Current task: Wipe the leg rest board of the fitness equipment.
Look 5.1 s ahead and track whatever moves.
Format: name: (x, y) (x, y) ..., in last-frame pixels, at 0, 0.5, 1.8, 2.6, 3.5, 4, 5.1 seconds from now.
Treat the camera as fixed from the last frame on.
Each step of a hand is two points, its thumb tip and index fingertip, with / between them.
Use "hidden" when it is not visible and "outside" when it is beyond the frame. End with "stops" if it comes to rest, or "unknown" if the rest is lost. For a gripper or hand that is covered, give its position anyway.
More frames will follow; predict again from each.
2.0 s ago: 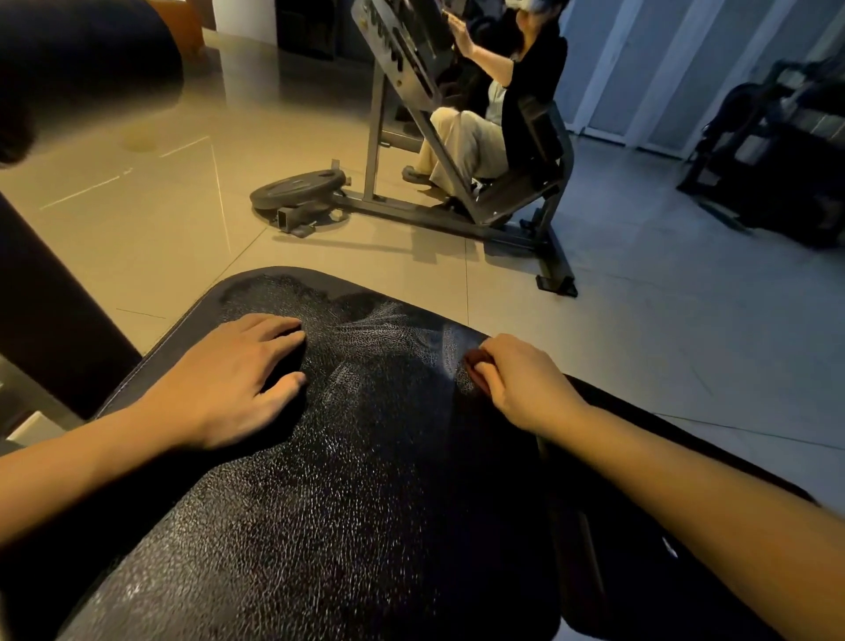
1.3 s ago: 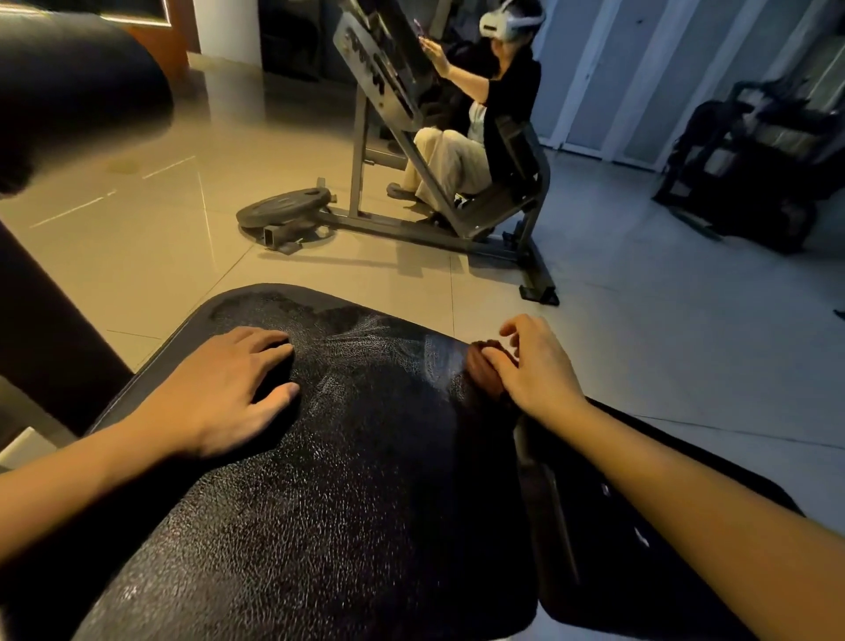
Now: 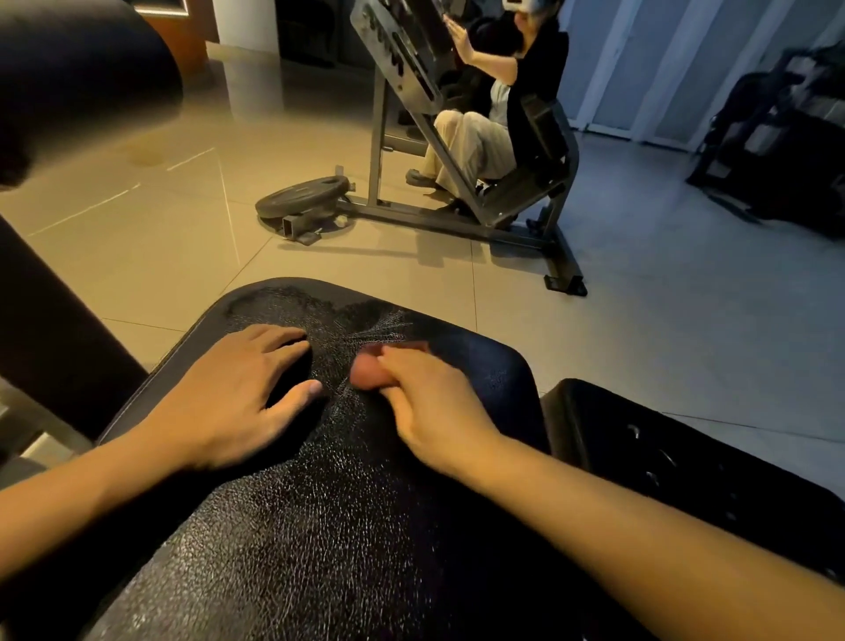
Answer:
small dark red cloth: (374, 366) (320, 389) (376, 320) (376, 348) (219, 351) (191, 337) outside
left hand: (322, 377)/(311, 343) (277, 341)/(283, 342) (281, 360)/(281, 340) (293, 367)/(288, 348) (231, 416)/(177, 397) (189, 447)/(133, 420) outside
right hand: (387, 383)/(371, 359) (346, 399)/(313, 370) (390, 327)/(370, 326) (383, 357)/(374, 351) (233, 363)/(217, 341) (217, 335)/(203, 331) (674, 627)/outside

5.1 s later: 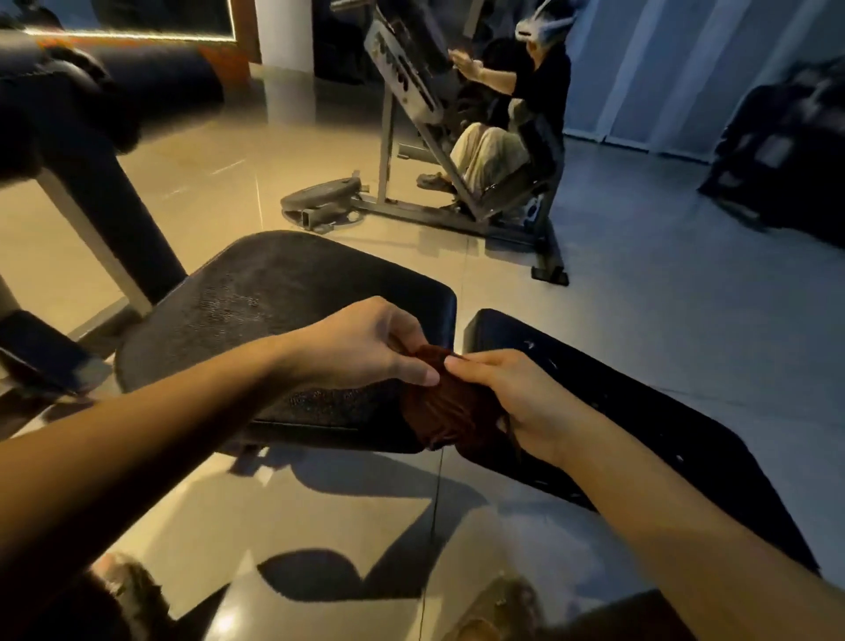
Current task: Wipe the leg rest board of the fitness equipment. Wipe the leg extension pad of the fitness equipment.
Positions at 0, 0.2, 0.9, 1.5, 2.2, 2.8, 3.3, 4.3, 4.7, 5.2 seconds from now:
small dark red cloth: (445, 400) (497, 425) (471, 492) (499, 490) (473, 484) (507, 490) (477, 480) (531, 493) (513, 487) (544, 494)
left hand: (440, 370)/(434, 363) (497, 387)/(481, 381) (475, 472)/(474, 477) (487, 450)/(485, 447) (497, 451)/(479, 399) (496, 449)/(483, 401) (516, 460)/(505, 403) (536, 461)/(532, 415) stops
right hand: (445, 360)/(429, 380) (500, 380)/(494, 374) (473, 488)/(486, 469) (520, 477)/(516, 478) (499, 475)/(499, 472) (526, 477)/(527, 476) (499, 470)/(500, 467) (547, 482)/(545, 482) (524, 473)/(524, 473) (552, 485)/(552, 488)

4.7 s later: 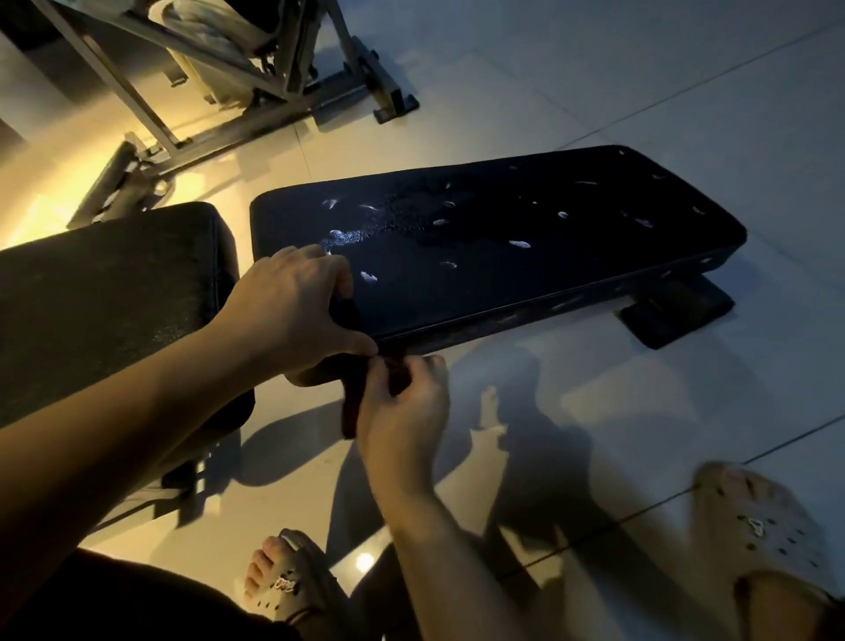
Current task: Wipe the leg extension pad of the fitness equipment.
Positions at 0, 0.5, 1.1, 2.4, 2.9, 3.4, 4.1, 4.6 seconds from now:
small dark red cloth: (372, 383) (418, 363) (507, 337) (456, 344) (429, 364) (417, 369) (489, 339) (528, 327)
left hand: (380, 345)/(350, 295) (381, 345)/(353, 297) (382, 347)/(352, 299) (389, 347)/(357, 302) (389, 346)/(357, 300) (390, 346)/(356, 301) (411, 306)/(381, 284) (446, 283)/(427, 279)
right hand: (372, 362)/(379, 359) (418, 348)/(425, 350) (515, 327)/(519, 330) (458, 336)/(465, 337) (429, 352)/(437, 349) (417, 357)/(425, 357) (508, 326)/(505, 335) (546, 315)/(550, 322)

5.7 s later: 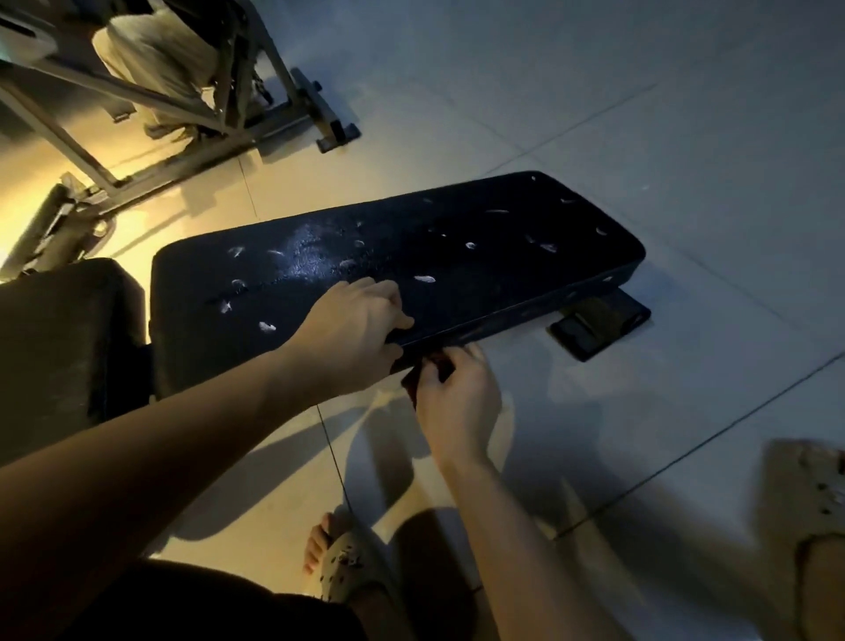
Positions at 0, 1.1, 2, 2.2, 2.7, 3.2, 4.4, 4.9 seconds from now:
small dark red cloth: (425, 373) (485, 352) (467, 349) (488, 337) (491, 341) (466, 351) (534, 336) (487, 344)
left hand: (407, 336)/(421, 315) (414, 327)/(410, 309) (417, 335)/(411, 313) (422, 333)/(414, 313) (456, 319)/(456, 286) (457, 320)/(456, 285) (458, 325)/(456, 292) (457, 327)/(455, 291)
right hand: (427, 363)/(425, 354) (494, 335)/(491, 335) (469, 336)/(476, 330) (494, 322)/(496, 321) (500, 325)/(501, 320) (465, 337)/(465, 339) (556, 321)/(555, 319) (504, 330)/(503, 329)

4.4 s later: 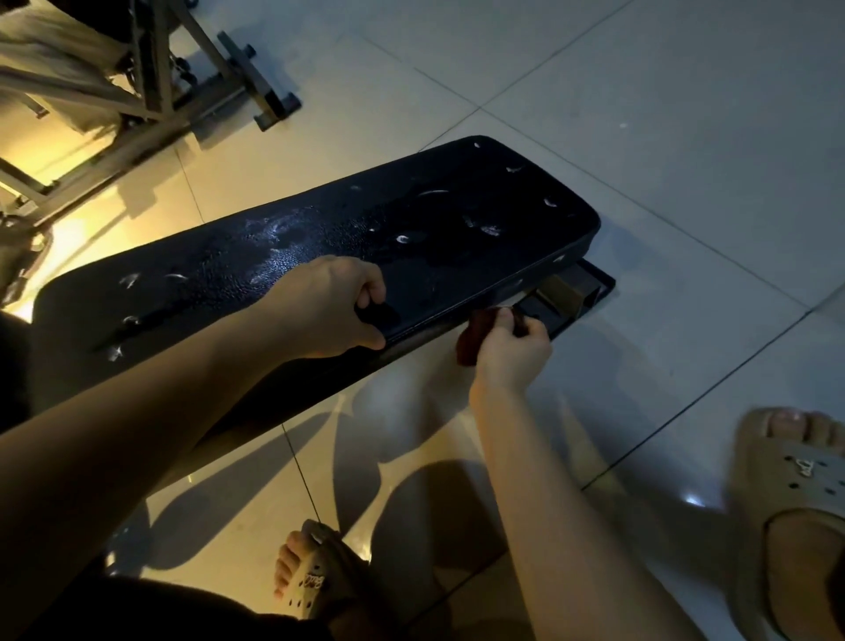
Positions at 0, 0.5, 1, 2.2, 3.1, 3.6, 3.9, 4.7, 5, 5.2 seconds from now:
small dark red cloth: (482, 333) (430, 350) (488, 321) (518, 294) (574, 264) (549, 272) (545, 271) (579, 262) (507, 303) (585, 278)
left hand: (387, 339)/(383, 302) (387, 342)/(381, 301) (407, 326)/(392, 290) (471, 299)/(459, 275) stops
right hand: (504, 314)/(504, 312) (446, 333)/(446, 331) (499, 301)/(505, 290) (514, 284)/(510, 281) (588, 256)/(584, 258) (553, 266)/(545, 267) (550, 267)/(544, 269) (601, 244)/(607, 244) (527, 280)/(529, 277) (612, 262)/(617, 260)

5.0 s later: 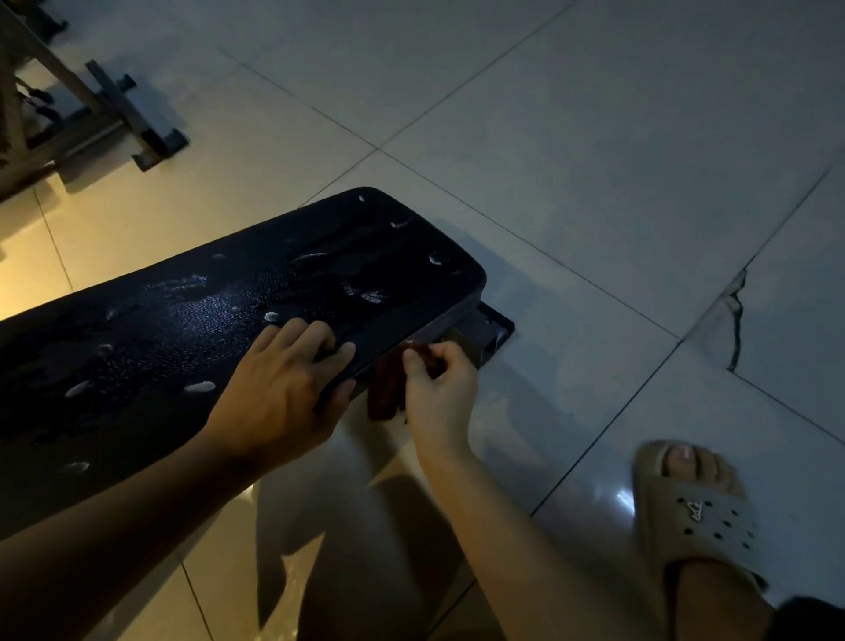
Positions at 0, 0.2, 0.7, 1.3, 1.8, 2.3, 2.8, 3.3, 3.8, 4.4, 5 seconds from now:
small dark red cloth: (393, 377) (476, 335) (433, 353) (457, 325) (399, 388) (398, 369) (392, 379) (445, 358) (299, 275) outside outside
left hand: (348, 383)/(342, 353) (350, 382)/(341, 354) (349, 382)/(343, 355) (348, 383)/(341, 354) (349, 385)/(344, 355) (350, 383)/(344, 353) (351, 382)/(344, 350) (350, 383)/(347, 348) (250, 311)/(273, 262) outside outside
right hand: (412, 349)/(414, 346) (499, 318)/(504, 315) (457, 331)/(462, 334) (453, 319)/(457, 327) (410, 382)/(414, 380) (421, 347)/(432, 341) (409, 360)/(406, 354) (466, 337)/(459, 335) (319, 220)/(305, 218) outside outside

